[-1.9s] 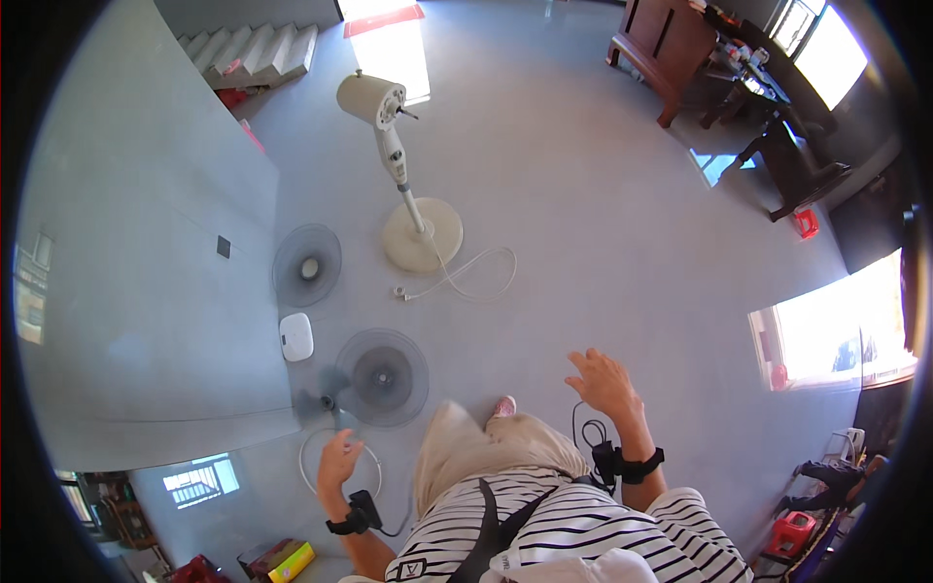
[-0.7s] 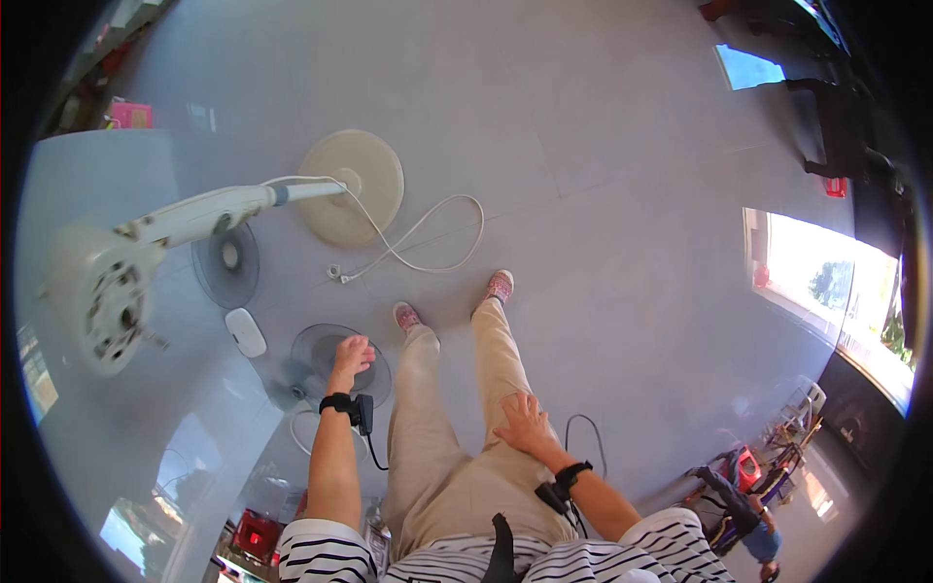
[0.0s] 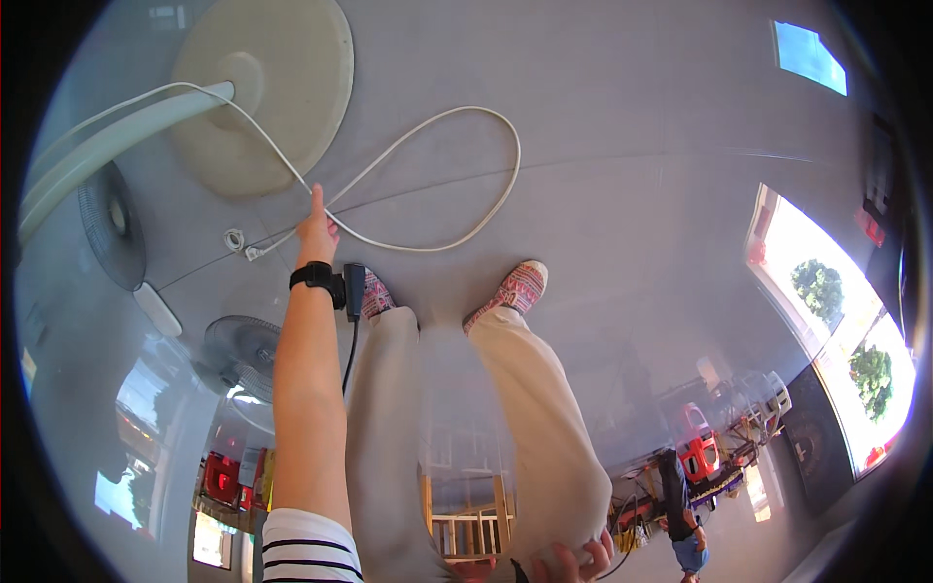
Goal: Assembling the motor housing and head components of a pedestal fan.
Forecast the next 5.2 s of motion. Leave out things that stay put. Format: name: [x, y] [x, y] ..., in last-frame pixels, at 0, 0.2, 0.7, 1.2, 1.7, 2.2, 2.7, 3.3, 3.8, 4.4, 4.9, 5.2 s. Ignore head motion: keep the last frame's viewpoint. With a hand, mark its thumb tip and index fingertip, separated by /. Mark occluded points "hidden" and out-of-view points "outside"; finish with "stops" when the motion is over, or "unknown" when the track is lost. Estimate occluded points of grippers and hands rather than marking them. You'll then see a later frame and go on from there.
white power cord with plug: [372, 211] [352, 220] [229, 382] hidden outside [250, 534] [323, 448] [426, 454] [428, 463] [365, 450] hidden hidden
round white plastic locking nut: [233, 239] [233, 239] [233, 239] [233, 239] [233, 239] [233, 239] [233, 239] [233, 239] [244, 203] [172, 426] outside hidden
left hand: [315, 191]/[319, 215] [309, 212]/[311, 218] [254, 410]/[260, 414] unknown
right hand: [542, 564]/[550, 552] [545, 568]/[550, 555] [538, 549]/[552, 526] [700, 436]/[697, 420] [811, 521]/[815, 483] [188, 561]/[169, 526] [236, 461]/[239, 443] [260, 252]/[238, 218] [271, 199]/[243, 186] [196, 429]/[180, 390] outside unknown

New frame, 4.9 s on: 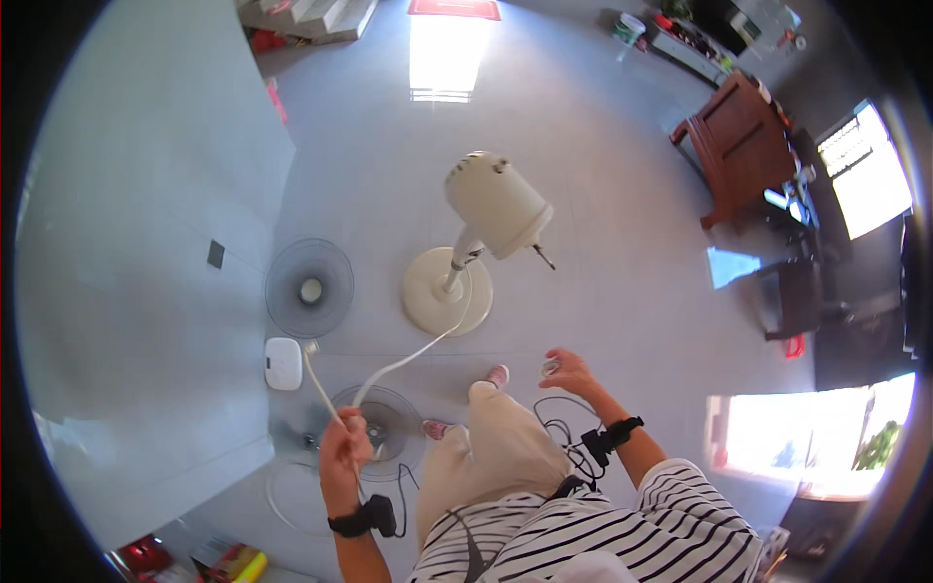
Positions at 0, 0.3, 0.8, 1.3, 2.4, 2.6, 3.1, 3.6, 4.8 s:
white power cord with plug: [372, 379] [398, 277] [448, 264] [458, 290] stops
round white plastic locking nut: [551, 367] [583, 353] [525, 284] [550, 279] [518, 245] [519, 249] [516, 246] [546, 274] [511, 235]
left hand: [342, 425]/[350, 411] [339, 230]/[342, 218] [464, 166]/[439, 162] stops
right hand: [538, 384]/[545, 362] [556, 365]/[566, 354] [500, 295]/[510, 273] [529, 289]/[532, 273] [501, 254]/[515, 253] [509, 249]/[509, 261] [500, 252]/[503, 262] [547, 253]/[531, 261] [499, 246]/[512, 223]

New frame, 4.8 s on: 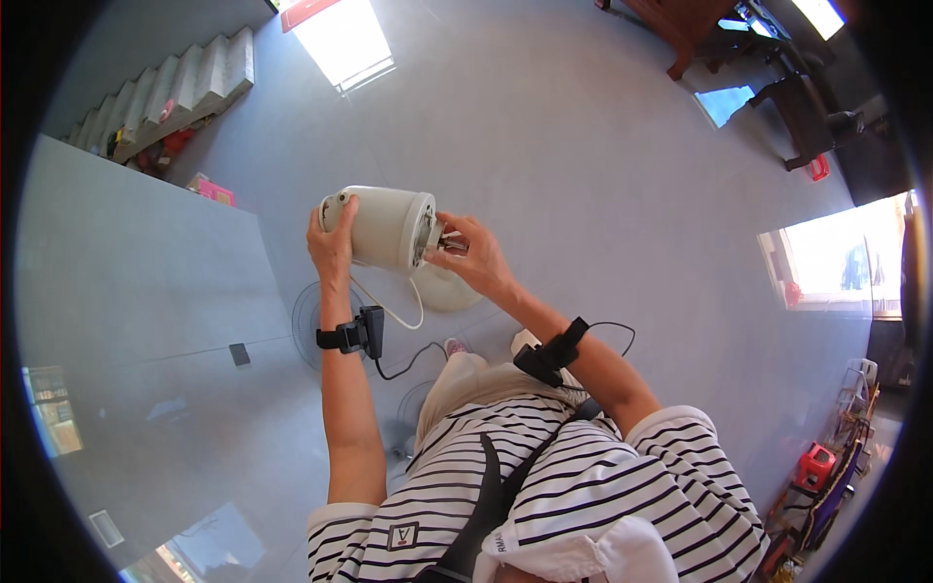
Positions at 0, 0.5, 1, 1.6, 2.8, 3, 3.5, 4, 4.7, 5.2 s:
right hand: [432, 251]/[438, 215] [435, 239]/[443, 226] [431, 236]/[439, 222] [435, 252]/[436, 223] [429, 249]/[432, 221] [429, 229]/[433, 232] [428, 254]/[431, 220] [422, 243]/[439, 217] [426, 227]/[435, 255] [428, 256]/[437, 218]

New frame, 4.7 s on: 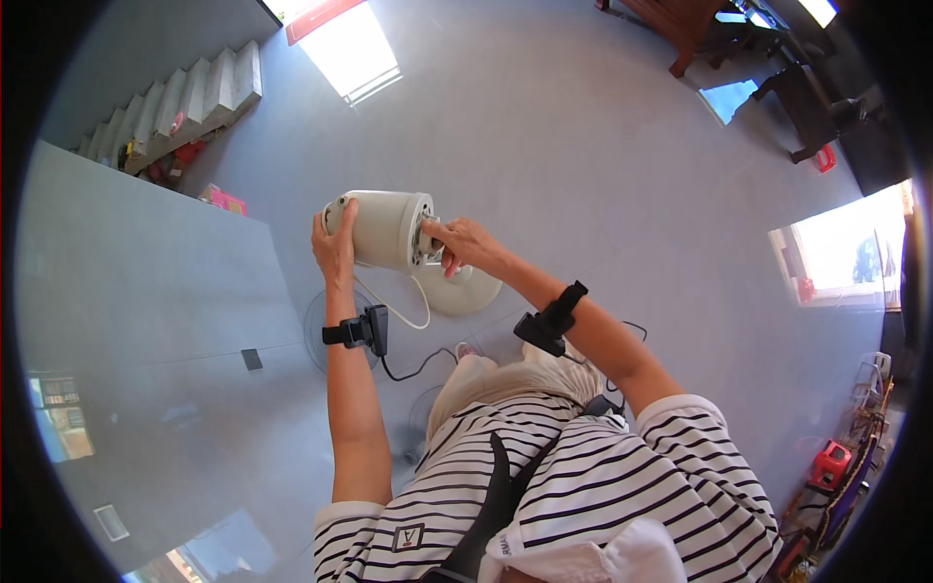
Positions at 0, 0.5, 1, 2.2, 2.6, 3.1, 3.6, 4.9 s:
right hand: [427, 227]/[438, 255] [430, 256]/[437, 218] [425, 251]/[443, 229] [424, 254]/[444, 239] [420, 234]/[437, 243] [435, 258]/[430, 228] [428, 247]/[444, 233] [441, 249]/[434, 228]

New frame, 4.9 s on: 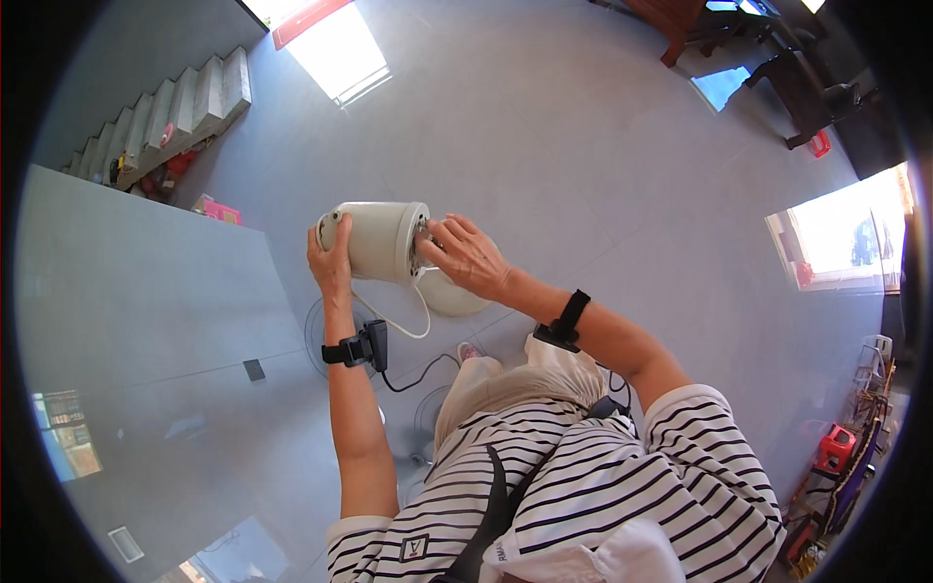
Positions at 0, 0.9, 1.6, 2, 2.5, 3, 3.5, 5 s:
right hand: [436, 257]/[428, 238] [428, 263]/[434, 222] [428, 250]/[440, 226] [423, 252]/[436, 239] [426, 260]/[434, 225] [436, 265]/[434, 231] [435, 259]/[434, 225] [438, 250]/[442, 220]

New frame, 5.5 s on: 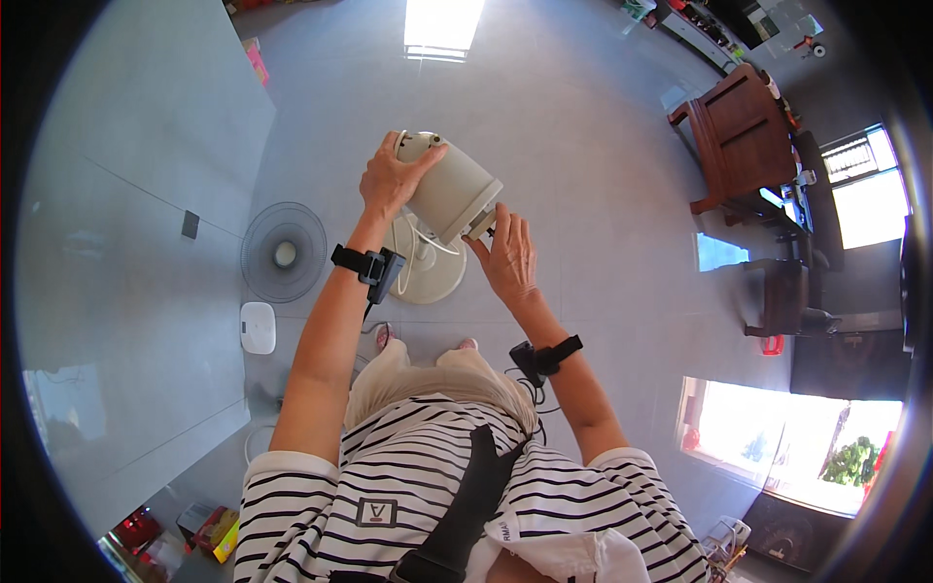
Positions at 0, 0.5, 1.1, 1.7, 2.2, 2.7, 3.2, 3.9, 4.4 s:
round white plastic locking nut: [483, 223] [479, 223] [476, 226] [464, 217] [466, 218] [463, 218] [462, 218] [461, 217] [469, 217]
left hand: [445, 151]/[414, 149] [443, 149]/[412, 146] [437, 149]/[408, 147] [421, 141]/[403, 138] stops
right hand: [469, 238]/[499, 207] [486, 212]/[480, 238] [476, 217]/[485, 220] [483, 201]/[464, 223] [450, 236]/[483, 200] [449, 238]/[478, 209] [482, 196]/[457, 239] [460, 220]/[469, 225] [453, 234]/[482, 205]

